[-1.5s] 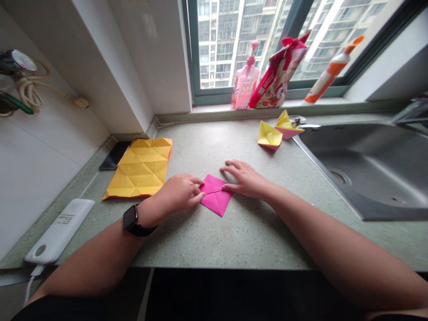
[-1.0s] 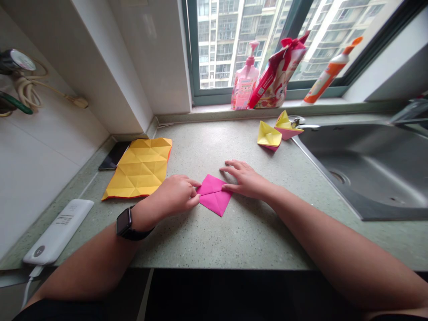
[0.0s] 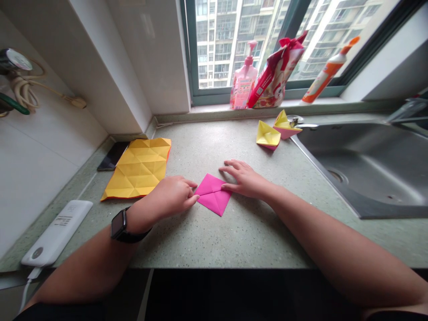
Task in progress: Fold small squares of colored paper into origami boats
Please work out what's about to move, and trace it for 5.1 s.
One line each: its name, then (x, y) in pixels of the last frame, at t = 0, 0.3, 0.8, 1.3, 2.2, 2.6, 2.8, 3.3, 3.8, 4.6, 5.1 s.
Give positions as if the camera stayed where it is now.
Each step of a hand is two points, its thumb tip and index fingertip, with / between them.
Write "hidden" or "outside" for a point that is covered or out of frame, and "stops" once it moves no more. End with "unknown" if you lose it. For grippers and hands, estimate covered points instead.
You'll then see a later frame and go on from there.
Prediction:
pink origami paper: (214, 194) (215, 194) (217, 194) (218, 193) (216, 193) (242, 214) (242, 214) (246, 218) (219, 183) (217, 180) (216, 175)
left hand: (197, 196)/(190, 206) (202, 204)/(202, 204) (212, 211)/(216, 196) (210, 207)/(210, 201) (208, 191)/(212, 171) (211, 185)/(208, 183) (219, 216)/(226, 193) (227, 212)/(232, 217) (210, 176)/(207, 179) (210, 185)/(207, 170) (204, 185)/(210, 181)
right hand: (221, 188)/(218, 172) (221, 188)/(218, 172) (221, 188)/(218, 172) (221, 178)/(214, 173) (222, 184)/(215, 173) (222, 182)/(216, 169) (221, 177)/(217, 171) (222, 170)/(219, 169) (227, 171)/(221, 175) (224, 171)/(228, 169) (224, 172)/(223, 170)

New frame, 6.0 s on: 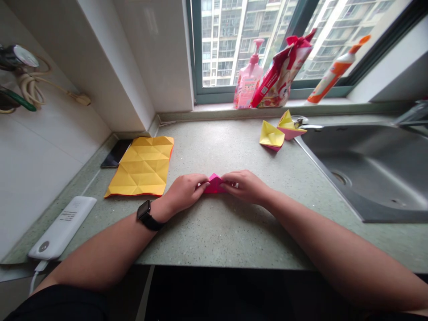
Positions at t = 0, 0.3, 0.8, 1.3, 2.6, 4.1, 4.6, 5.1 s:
left hand: (207, 184)/(209, 189) (206, 184)/(210, 174) (213, 192)/(220, 194) (211, 194)/(221, 191) (218, 200)/(222, 190) (209, 196)/(209, 193) (204, 187)/(201, 185) (206, 191)/(206, 185)
right hand: (221, 187)/(226, 193) (222, 183)/(222, 184) (224, 181)/(218, 178) (222, 179)/(219, 173) (226, 184)/(224, 166) (224, 184)/(225, 160) (230, 185)/(228, 174) (224, 184)/(221, 182)

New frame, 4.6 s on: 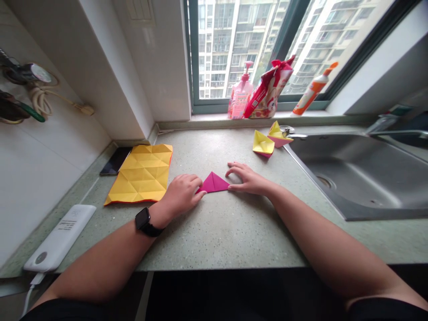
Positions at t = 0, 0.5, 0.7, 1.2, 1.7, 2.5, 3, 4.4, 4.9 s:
left hand: (203, 193)/(200, 191) (205, 196)/(205, 191) (205, 194)/(204, 191) (208, 195)/(211, 180) (207, 194)/(213, 172) (210, 193)/(213, 170) (212, 198)/(219, 175) (205, 186)/(214, 185) (210, 190)/(212, 189)
right hand: (227, 190)/(225, 179) (221, 189)/(219, 187) (219, 190)/(219, 191) (219, 184)/(222, 189) (226, 180)/(223, 178) (216, 196)/(212, 168) (215, 201)/(213, 166) (227, 183)/(219, 181) (223, 188)/(221, 186)

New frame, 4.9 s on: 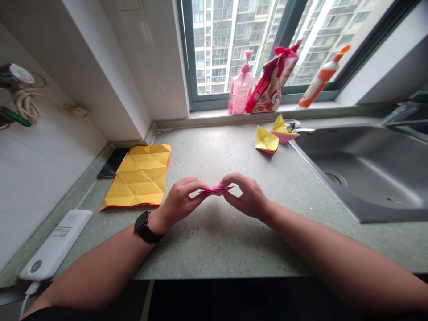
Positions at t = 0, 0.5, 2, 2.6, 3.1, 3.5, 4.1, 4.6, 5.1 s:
pink origami paper: (215, 190) (215, 196) (222, 206) (220, 206) (219, 202) (217, 198) (217, 196) (214, 194) (212, 194)
left hand: (209, 193)/(210, 191) (211, 196)/(213, 194) (213, 202)/(211, 202) (213, 200)/(210, 200) stops
right hand: (222, 190)/(220, 188) (220, 191)/(219, 194) (218, 199)/(216, 203) (217, 200)/(215, 202) (218, 197)/(217, 201) (217, 199)/(215, 198) (218, 199)/(216, 201) (219, 196)/(216, 199) (219, 194)/(216, 198)

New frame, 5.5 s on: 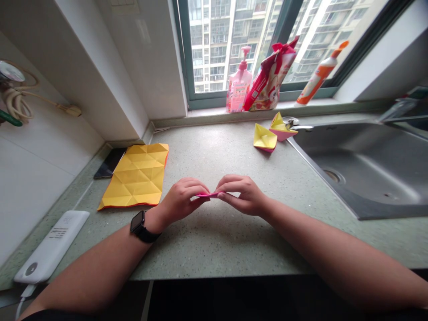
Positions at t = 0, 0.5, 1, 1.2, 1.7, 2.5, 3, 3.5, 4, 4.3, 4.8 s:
pink origami paper: (210, 195) (213, 193) (211, 193) (210, 194) (211, 192) (205, 184) (208, 165) (210, 164) (206, 181) (212, 179) (210, 194)
left hand: (211, 198)/(209, 200) (208, 196)/(209, 197) (209, 197)/(208, 199) (210, 198)/(208, 200) (208, 195)/(208, 196) (195, 177)/(195, 179) (183, 166)/(184, 165) (198, 184)/(198, 167) (200, 189)/(205, 187) (199, 185)/(201, 181) (205, 192)/(211, 180)
right hand: (217, 196)/(215, 201) (219, 191)/(217, 197) (217, 194)/(215, 199) (217, 195)/(216, 200) (215, 196)/(208, 195) (221, 181)/(212, 182) (240, 156)/(230, 160) (236, 161)/(228, 164) (226, 178)/(217, 178) (220, 180)/(216, 176) (219, 178)/(217, 177)

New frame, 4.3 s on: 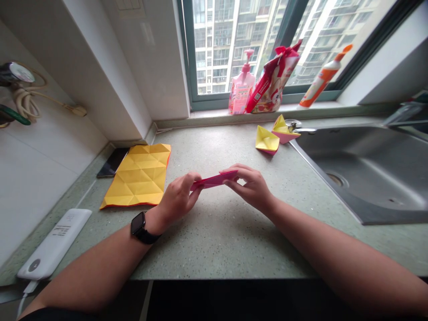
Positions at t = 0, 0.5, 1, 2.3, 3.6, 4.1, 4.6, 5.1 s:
pink origami paper: (214, 180) (212, 195) (216, 198) (216, 199) (216, 199) (216, 198) (215, 194) (216, 181)
left hand: (201, 186)/(203, 181) (206, 193)/(213, 181) (213, 211)/(222, 194) (215, 210)/(221, 191) (213, 210)/(220, 192) (214, 226)/(221, 192) (214, 224)/(222, 186) (207, 206)/(227, 185)
right hand: (222, 181)/(218, 178) (221, 179)/(218, 178) (223, 177)/(218, 172) (224, 200)/(224, 204) (223, 193)/(230, 197) (223, 183)/(220, 182) (222, 181)/(220, 182) (221, 178)/(219, 177)

